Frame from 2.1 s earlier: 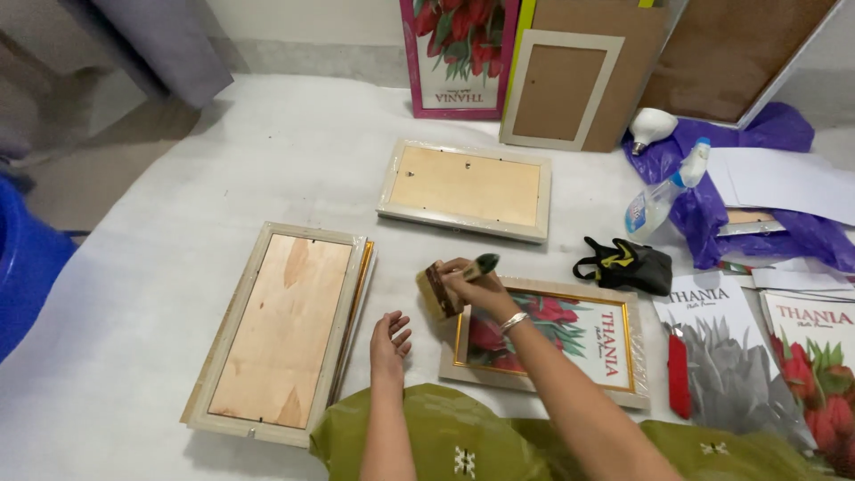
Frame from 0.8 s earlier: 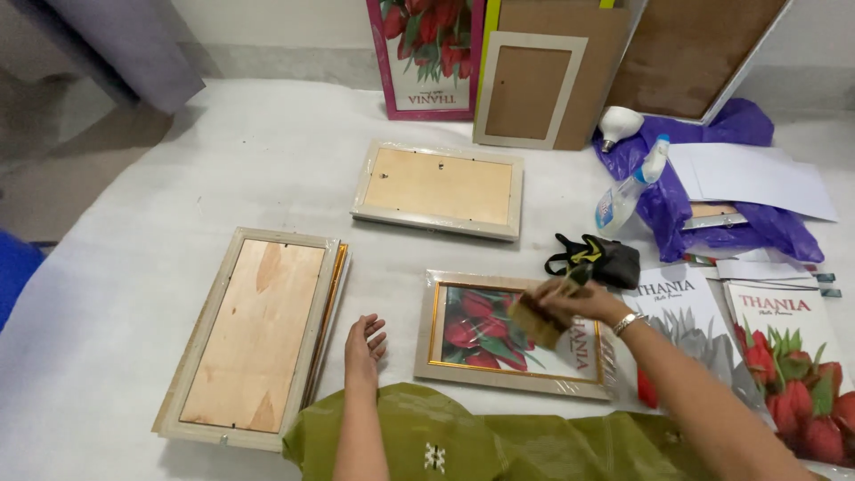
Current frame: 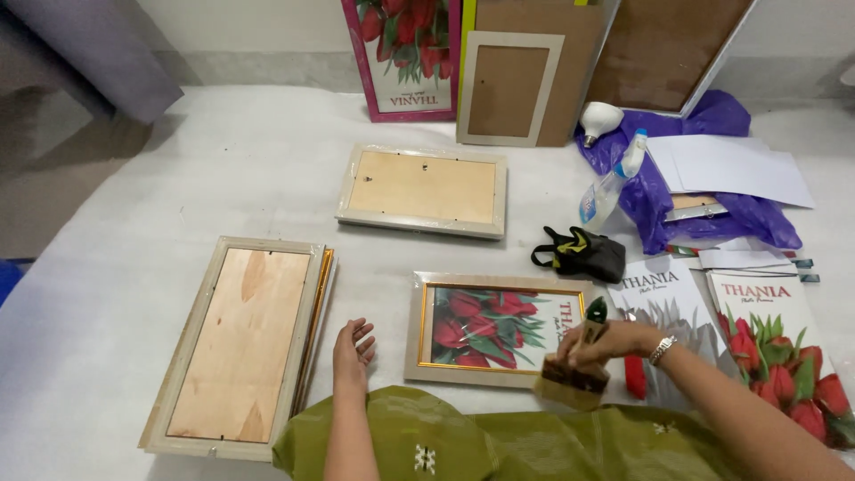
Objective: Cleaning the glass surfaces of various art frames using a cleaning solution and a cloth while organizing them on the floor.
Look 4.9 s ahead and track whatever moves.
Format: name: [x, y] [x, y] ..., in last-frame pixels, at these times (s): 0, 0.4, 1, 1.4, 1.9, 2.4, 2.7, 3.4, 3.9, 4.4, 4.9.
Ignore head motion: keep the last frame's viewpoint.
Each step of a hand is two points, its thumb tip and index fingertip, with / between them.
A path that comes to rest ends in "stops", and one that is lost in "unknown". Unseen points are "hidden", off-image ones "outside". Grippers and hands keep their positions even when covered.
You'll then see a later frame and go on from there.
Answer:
wide paintbrush with green-tipped handle: [577, 366] [587, 317] [547, 282] [413, 301] [622, 314] [426, 335] [589, 353] [441, 358] [603, 355] [555, 305] [513, 318]
right hand: [575, 351]/[565, 348] [591, 317]/[582, 308] [545, 289]/[552, 274] [410, 299]/[406, 289] [595, 314]/[607, 314] [421, 330]/[420, 320] [586, 341]/[578, 333] [442, 356]/[437, 344] [599, 354]/[600, 344] [555, 308]/[550, 297] [517, 308]/[511, 307]

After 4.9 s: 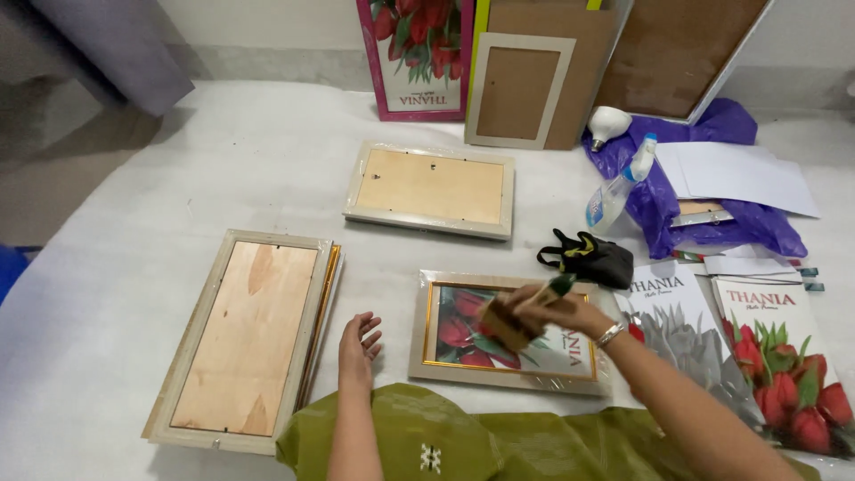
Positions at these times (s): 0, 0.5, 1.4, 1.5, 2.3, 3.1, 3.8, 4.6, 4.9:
wide paintbrush with green-tipped handle: [516, 317] [472, 336] [453, 260] [432, 316] [542, 290] [448, 330] [427, 351] [585, 299] [546, 222]
right hand: [520, 307]/[514, 305] [469, 325]/[464, 316] [449, 276]/[440, 264] [433, 309]/[423, 302] [531, 287]/[542, 280] [451, 322]/[446, 311] [423, 355]/[421, 344] [580, 300]/[581, 285] [555, 241]/[532, 225]

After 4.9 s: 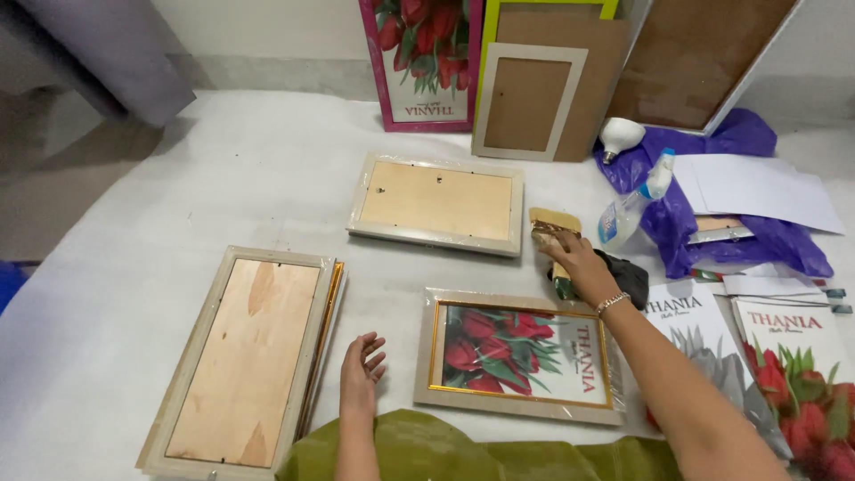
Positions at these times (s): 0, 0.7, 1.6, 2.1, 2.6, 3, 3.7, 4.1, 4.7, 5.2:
wide paintbrush with green-tipped handle: [557, 244] [543, 231] stops
clear spray bottle of glass cleaner: [632, 207] [629, 199] [596, 454] [538, 471] [630, 259] [624, 211] stops
black cloth with yellow trim: [621, 278] [621, 278] [621, 278] [621, 278] [621, 278] [621, 278] [615, 305] [617, 380] [548, 368] [595, 313]
left hand: [356, 340]/[375, 335] [358, 337]/[375, 332] [369, 348]/[384, 345] [369, 344]/[385, 343] [364, 342]/[380, 341] [366, 338]/[380, 338] [370, 347]/[384, 347] [374, 347]/[386, 348] [421, 346]/[386, 334] [420, 343]/[383, 330]
right hand: [567, 265]/[542, 248] [626, 207]/[655, 203] [595, 370]/[591, 385] [518, 392]/[522, 413] [640, 229]/[659, 216] [630, 205]/[654, 183] [632, 304]/[616, 293] [633, 392]/[608, 360] [556, 384]/[543, 349] [595, 335]/[583, 305]

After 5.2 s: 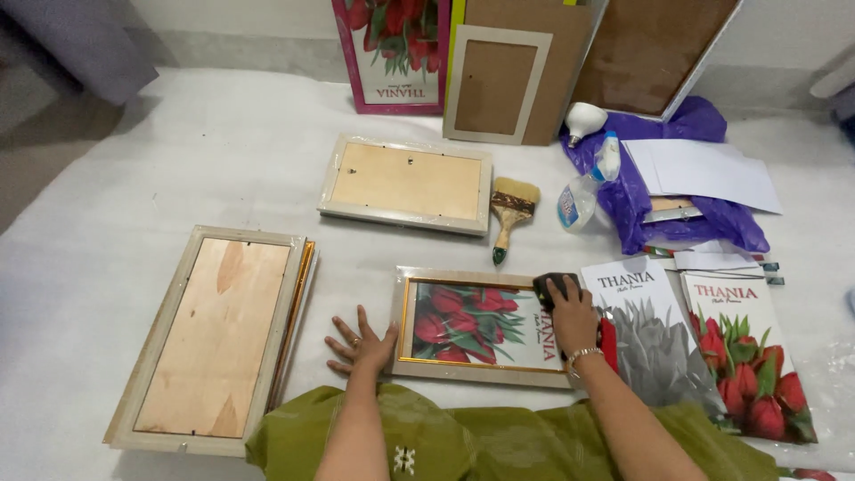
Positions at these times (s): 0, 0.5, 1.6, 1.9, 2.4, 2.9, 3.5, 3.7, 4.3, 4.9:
black cloth with yellow trim: [557, 291] [555, 356] [550, 289] [544, 368] [547, 288] [518, 311] [491, 345] [496, 286] [461, 290] [412, 339]
right hand: [558, 313]/[548, 285] [571, 382]/[547, 347] [557, 301]/[548, 275] [557, 388]/[540, 356] [550, 304]/[542, 277] [529, 320]/[511, 295] [505, 353]/[481, 339] [503, 304]/[489, 278] [468, 304]/[450, 291] [428, 346]/[404, 337]

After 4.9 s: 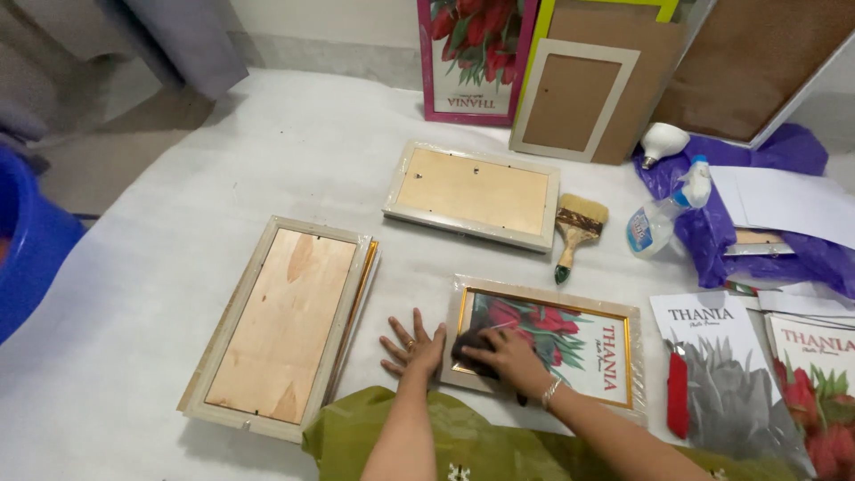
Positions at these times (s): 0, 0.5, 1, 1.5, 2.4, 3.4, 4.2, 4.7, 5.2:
black cloth with yellow trim: [476, 350] [460, 368] [474, 291] [471, 347] [510, 299] [554, 377] [596, 337] [609, 385] [612, 381]
right hand: [485, 358]/[461, 346] [473, 375]/[450, 359] [479, 309]/[467, 284] [478, 355]/[461, 336] [517, 312]/[499, 292] [564, 398]/[538, 370] [604, 352]/[582, 328] [617, 396]/[599, 373] [627, 397]/[601, 374]

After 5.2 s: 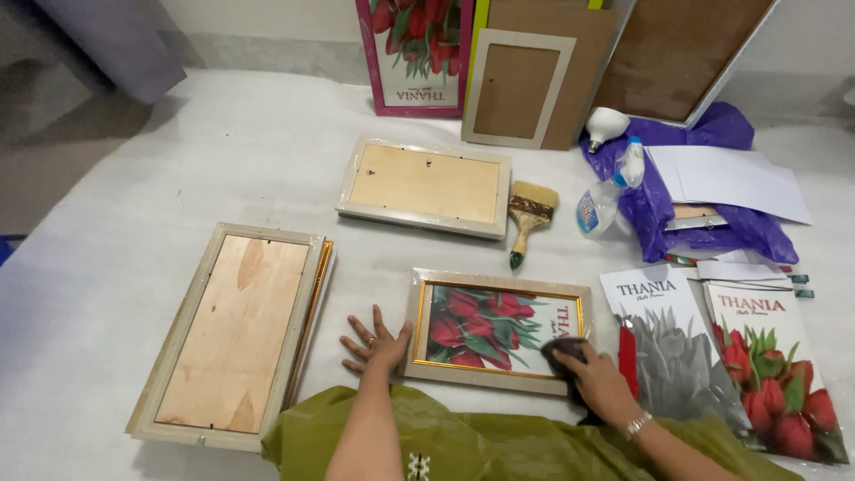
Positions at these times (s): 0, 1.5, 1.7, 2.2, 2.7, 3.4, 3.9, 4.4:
black cloth with yellow trim: [565, 358] [571, 325] [523, 316] [512, 332] [452, 322] [507, 349] [514, 363] [439, 353]
right hand: [579, 371]/[555, 353] [567, 343]/[561, 315] [507, 332]/[518, 306] [514, 353]/[501, 328] [447, 347]/[444, 316] [513, 374]/[500, 342] [534, 373]/[509, 366] [450, 372]/[435, 353]

